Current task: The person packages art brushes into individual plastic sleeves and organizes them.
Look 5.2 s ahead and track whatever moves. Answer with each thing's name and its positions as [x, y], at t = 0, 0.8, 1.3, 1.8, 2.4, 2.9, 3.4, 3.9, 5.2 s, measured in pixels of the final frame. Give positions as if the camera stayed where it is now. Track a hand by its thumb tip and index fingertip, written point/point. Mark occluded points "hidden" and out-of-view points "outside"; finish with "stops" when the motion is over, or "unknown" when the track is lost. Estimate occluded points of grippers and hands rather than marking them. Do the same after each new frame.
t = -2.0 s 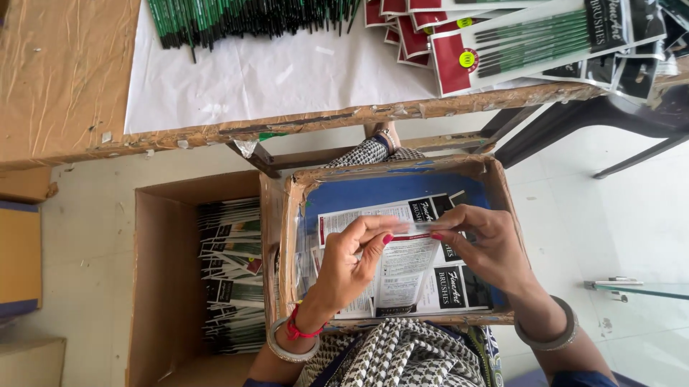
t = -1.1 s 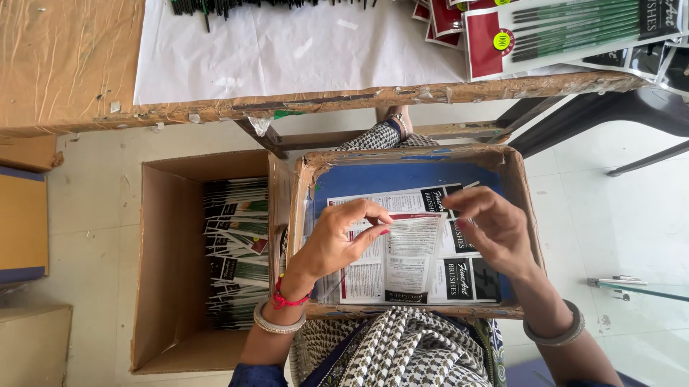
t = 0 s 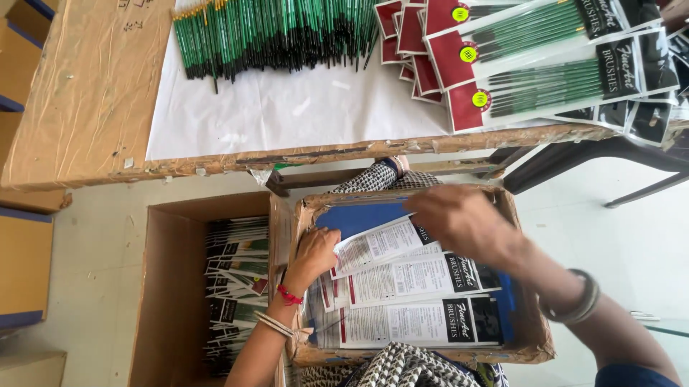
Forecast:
packet of green brushes: [385, 243] [391, 291] [420, 299] [441, 304] [413, 301] [406, 307] [405, 296] [586, 177] [532, 35]
left hand: [329, 248]/[333, 243] [393, 305]/[375, 253] [413, 250]/[424, 239] [435, 287]/[441, 270] [405, 266]/[409, 246] [376, 286]/[389, 286] [381, 281]/[378, 272] [350, 268]/[353, 257] [401, 252]/[408, 245]
right hand: [417, 217]/[405, 208] [405, 319]/[401, 307] [445, 253]/[445, 236] [465, 255]/[461, 243] [453, 264]/[451, 260] [451, 279]/[446, 285] [442, 268]/[443, 264] [537, 150]/[545, 117] [439, 269]/[447, 238]

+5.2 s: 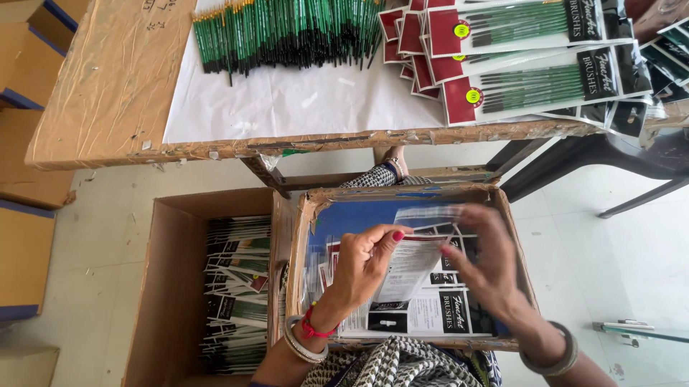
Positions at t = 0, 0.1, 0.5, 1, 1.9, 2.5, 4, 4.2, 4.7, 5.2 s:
packet of green brushes: [409, 269] [408, 267] [403, 277] [402, 267] [388, 277] [390, 274] [540, 5] stops
packet of green brushes: hidden hidden hidden hidden hidden hidden [391, 261] [394, 229] [406, 281] [406, 295]
left hand: [401, 235]/[408, 229] [402, 234]/[411, 229] [410, 254]/[420, 240] [393, 249]/[405, 229] [357, 264]/[370, 260] [352, 248]/[359, 247] [360, 258]/[352, 226] [327, 245]/[303, 216] [398, 241]/[407, 231] [408, 254]/[413, 245]
right hand: [438, 252]/[445, 223] [448, 236]/[465, 214] [418, 241]/[411, 222] [490, 227]/[475, 201] [434, 254]/[419, 256] [400, 282]/[395, 257] [406, 259]/[397, 236] [412, 256]/[414, 239] [415, 266]/[410, 251] [415, 255]/[404, 230]

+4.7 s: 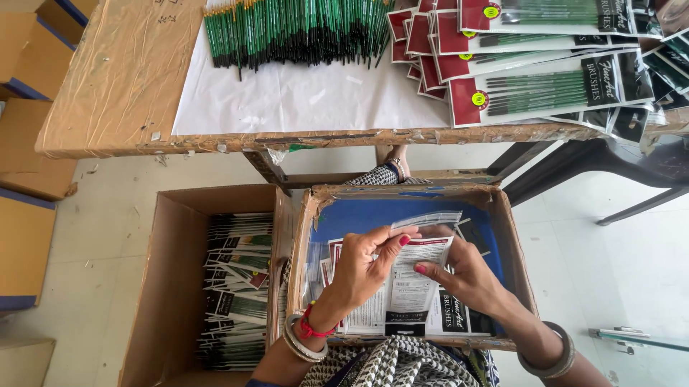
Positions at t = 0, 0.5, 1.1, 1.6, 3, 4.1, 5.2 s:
packet of green brushes: [415, 277] [417, 291] [424, 281] [417, 281] [532, 74] [528, 38] [528, 38]
packet of green brushes: hidden hidden hidden hidden [407, 272] [416, 276] [444, 273]
left hand: [407, 238]/[415, 229] [417, 252]/[422, 243] [410, 252]/[418, 223] [395, 259]/[396, 253] [366, 284]/[369, 249] [411, 255]/[409, 232] [427, 275]/[440, 251]
right hand: [421, 265]/[416, 250] [423, 252]/[415, 227] [514, 230]/[506, 210] [450, 254]/[450, 254] [538, 74]/[543, 43] [421, 286]/[412, 277] [476, 238]/[476, 230]

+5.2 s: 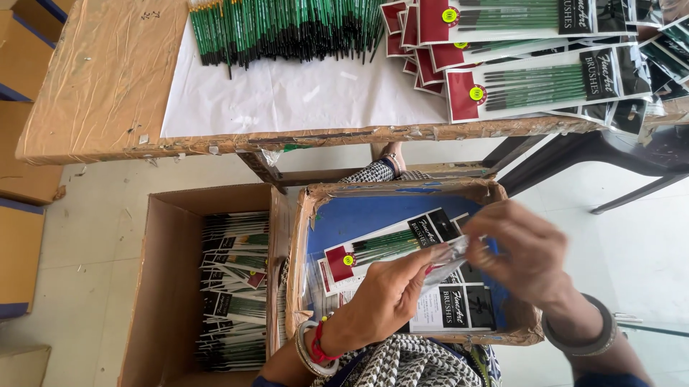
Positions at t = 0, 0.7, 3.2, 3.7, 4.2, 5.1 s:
packet of green brushes: [444, 267] [411, 275] outside outside outside hidden
packet of green brushes: [388, 247] [388, 247] hidden hidden [395, 242] [384, 264]
left hand: [427, 269]/[439, 245] [390, 248]/[396, 237] unknown
right hand: [475, 230]/[474, 222] [440, 250]/[439, 243] [385, 237]/[382, 218] [378, 224]/[375, 210] [422, 271]/[419, 239] [423, 220]/[415, 206]

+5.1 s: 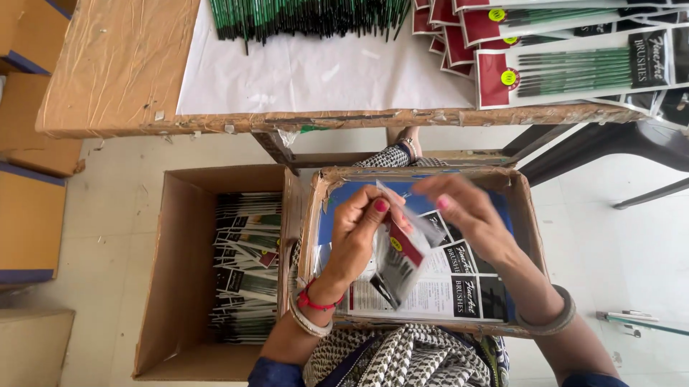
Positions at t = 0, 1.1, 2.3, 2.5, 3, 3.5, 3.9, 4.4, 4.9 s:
packet of green brushes: [401, 247] [452, 260] [431, 258] [430, 258] [421, 256] [553, 10] outside stops
packet of green brushes: hidden hidden hidden hidden [449, 225] [410, 228] [392, 243] [424, 250] [432, 272]
left hand: [387, 201]/[401, 205] [429, 214]/[437, 205] [393, 238]/[403, 230] [388, 243]/[402, 239] [377, 230]/[378, 232] [365, 250]/[360, 218] [364, 244]/[366, 234] [417, 226]/[418, 213] [433, 233]/[446, 218]
right hand: [442, 203]/[434, 189] [441, 216]/[435, 188] [461, 236]/[458, 236] [459, 236]/[455, 238] [417, 280]/[408, 269] [548, 27]/[570, 10] [408, 242]/[392, 209] [423, 267]/[414, 265] [446, 234]/[433, 206]

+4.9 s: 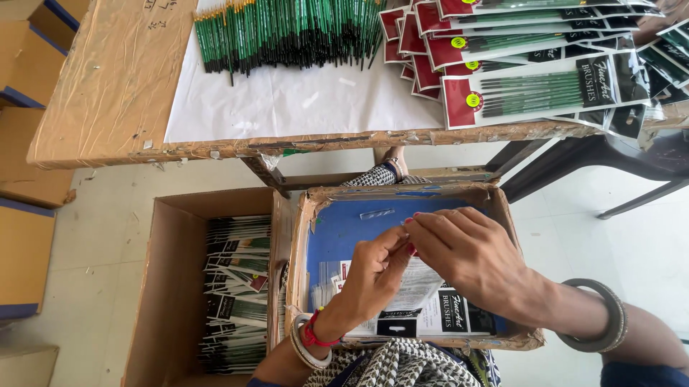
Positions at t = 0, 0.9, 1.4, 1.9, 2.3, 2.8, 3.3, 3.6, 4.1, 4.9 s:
packet of green brushes: [415, 285] [413, 276] [428, 261] [407, 269] [410, 274] [412, 285] [412, 274] [570, 11] [518, 3] [518, 3]
packet of green brushes: hidden hidden hidden hidden [443, 234] [443, 234] [443, 234] [443, 234] [394, 250] [430, 289]
left hand: [413, 247]/[425, 232] [411, 246]/[421, 227] [411, 254]/[422, 231] [399, 245]/[410, 226] [391, 257]/[394, 248] [376, 259]/[391, 253] [371, 250]/[379, 254] [376, 297]/[382, 275] [369, 285]/[369, 276] [408, 242]/[413, 236]
right hand: [426, 247]/[412, 220] [422, 249]/[434, 222] [472, 206]/[477, 205] [437, 251]/[435, 244] [450, 253]/[448, 250] [461, 259]/[444, 255] [415, 277]/[405, 259] [583, 5]/outside [404, 253]/[398, 229] [426, 264]/[416, 265]

